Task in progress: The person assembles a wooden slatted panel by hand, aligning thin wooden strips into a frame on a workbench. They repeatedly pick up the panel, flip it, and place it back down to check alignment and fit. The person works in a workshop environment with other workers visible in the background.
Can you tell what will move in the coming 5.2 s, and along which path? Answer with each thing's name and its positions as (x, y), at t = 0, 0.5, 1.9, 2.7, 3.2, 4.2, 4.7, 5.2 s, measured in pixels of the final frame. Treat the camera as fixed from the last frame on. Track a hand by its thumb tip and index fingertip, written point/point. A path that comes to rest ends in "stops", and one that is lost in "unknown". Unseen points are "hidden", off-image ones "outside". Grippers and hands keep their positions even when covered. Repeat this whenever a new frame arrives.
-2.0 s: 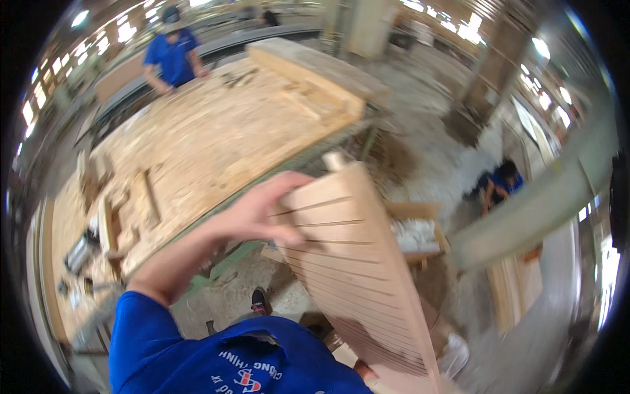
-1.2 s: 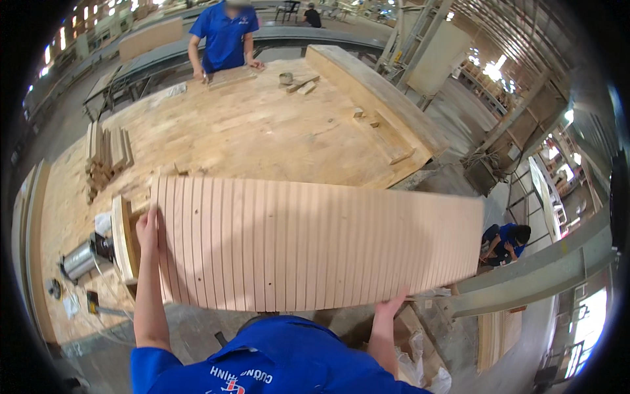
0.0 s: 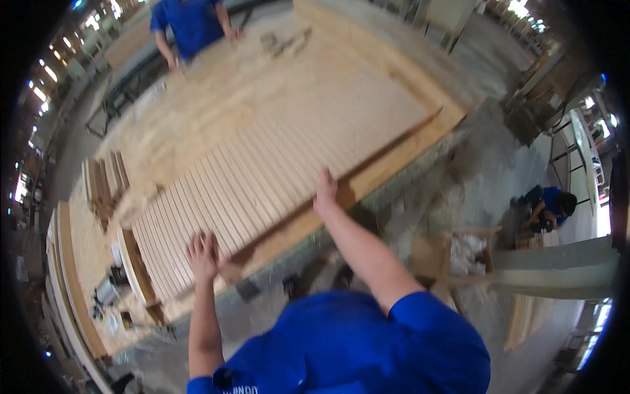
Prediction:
long grooved wooden panel: (276, 172) (271, 168) (241, 186) (245, 182) (257, 177) stops
right hand: (325, 165)/(323, 167) (356, 159)/(349, 164) (341, 137)/(344, 126) (341, 138)/(342, 127) stops

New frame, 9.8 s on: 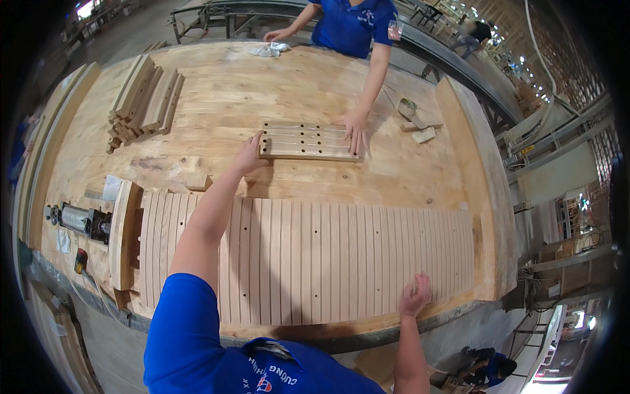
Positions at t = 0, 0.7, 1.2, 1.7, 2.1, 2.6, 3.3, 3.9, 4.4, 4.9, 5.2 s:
wooden rail with drilled holes: (308, 155) (325, 163) (321, 268) (326, 284) (390, 283) (478, 253) (472, 245) (473, 245) (474, 244) (476, 249) (471, 247)
wooden rail with drilled holes: (308, 144) (320, 152) (306, 260) (310, 281) (299, 274) (295, 273) (294, 273) (298, 272) (293, 268) (292, 271) (292, 274)
left hand: (268, 162)/(262, 128) (291, 172)/(288, 136) (307, 319)/(284, 286) (283, 332)/(279, 322) (278, 318)/(283, 325) (301, 331)/(305, 332) (300, 289)/(293, 277) (305, 288)/(296, 278) (301, 284)/(293, 274) (299, 288)/(292, 277) (299, 293)/(293, 283)
right hand: (410, 285)/(417, 273) (411, 283)/(417, 274) (372, 306)/(369, 301) (329, 325)/(311, 325) (409, 321)/(406, 319) (479, 280)/(477, 278) (474, 275)/(470, 277) (474, 277)/(472, 278) (476, 278)/(473, 281) (488, 235)/(485, 232) (476, 214)/(474, 209)

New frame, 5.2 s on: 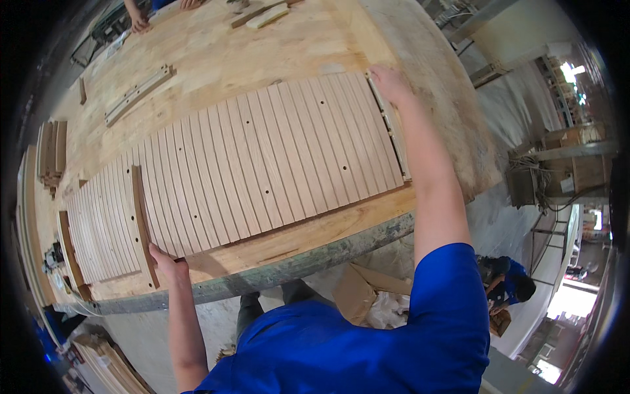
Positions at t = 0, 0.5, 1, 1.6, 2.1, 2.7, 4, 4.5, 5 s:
wooden rail with drilled holes: (142, 227) (139, 230) (138, 230) (145, 223) (129, 234) (63, 223) (71, 237) (71, 258) (71, 258)
left hand: (150, 243)/(157, 234) (148, 248)/(153, 240) (147, 248)/(153, 243) (153, 244)/(163, 236) (138, 269)/(132, 269) (65, 210)/(67, 198) (71, 230)/(69, 226) (134, 258)/(130, 252) (134, 257)/(128, 249)
right hand: (373, 73)/(371, 67) (368, 71)/(364, 66) (365, 73)/(362, 64) (417, 163)/(413, 158) (227, 209)/(222, 206) (166, 211)/(171, 208) (175, 216)/(178, 211) (171, 215)/(176, 214) (174, 211)/(181, 213)

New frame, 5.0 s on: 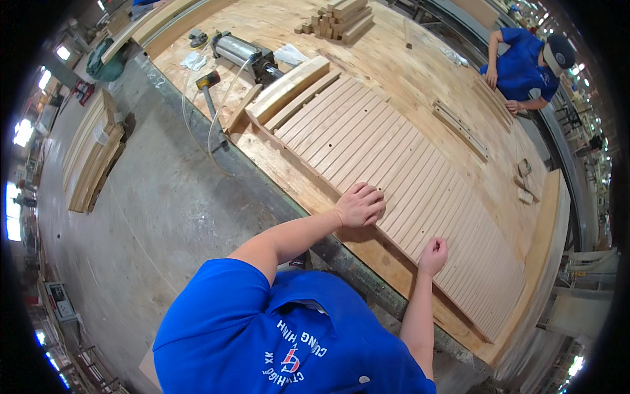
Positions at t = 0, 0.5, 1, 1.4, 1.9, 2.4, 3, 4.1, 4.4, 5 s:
thin flat wooden spacer board: (242, 108) (242, 108) (242, 108) (242, 108) (251, 106) (247, 104) (267, 107) (279, 113) stops
left hand: (378, 214)/(384, 204) (383, 217)/(387, 208) (383, 217)/(388, 208) (307, 164)/(309, 156) (245, 123)/(232, 113) (248, 120)/(237, 111) (254, 126)/(252, 121) (269, 129)/(263, 127) (269, 133)/(262, 129) (265, 136)/(261, 134)

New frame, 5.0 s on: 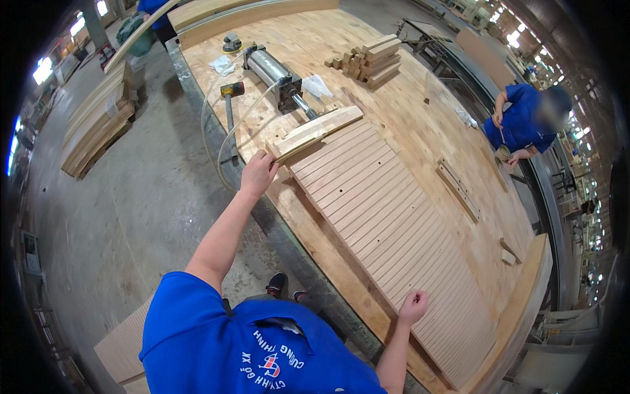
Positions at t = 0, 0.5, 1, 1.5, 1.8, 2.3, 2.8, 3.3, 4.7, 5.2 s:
thin flat wooden spacer board: (295, 150) (325, 129) (354, 118) (355, 119) (353, 119) (357, 118) (247, 124) (268, 193) hidden hidden
left hand: (277, 164)/(273, 161) (303, 134)/(302, 133) (334, 121)/(334, 122) (333, 123)/(332, 124) (334, 122)/(332, 123) (342, 122)/(341, 122) (241, 142)/(236, 142) (265, 204)/(263, 209) (391, 306)/(407, 286) (402, 268)/(406, 256)
right hand: (414, 290)/(413, 296) (415, 289)/(414, 296) (411, 291)/(410, 296) (408, 291)/(408, 297) (407, 292)/(407, 297) (413, 291)/(413, 297) (416, 291)/(414, 297) (413, 291)/(413, 295) (409, 329)/(401, 328) (403, 328)/(397, 320)

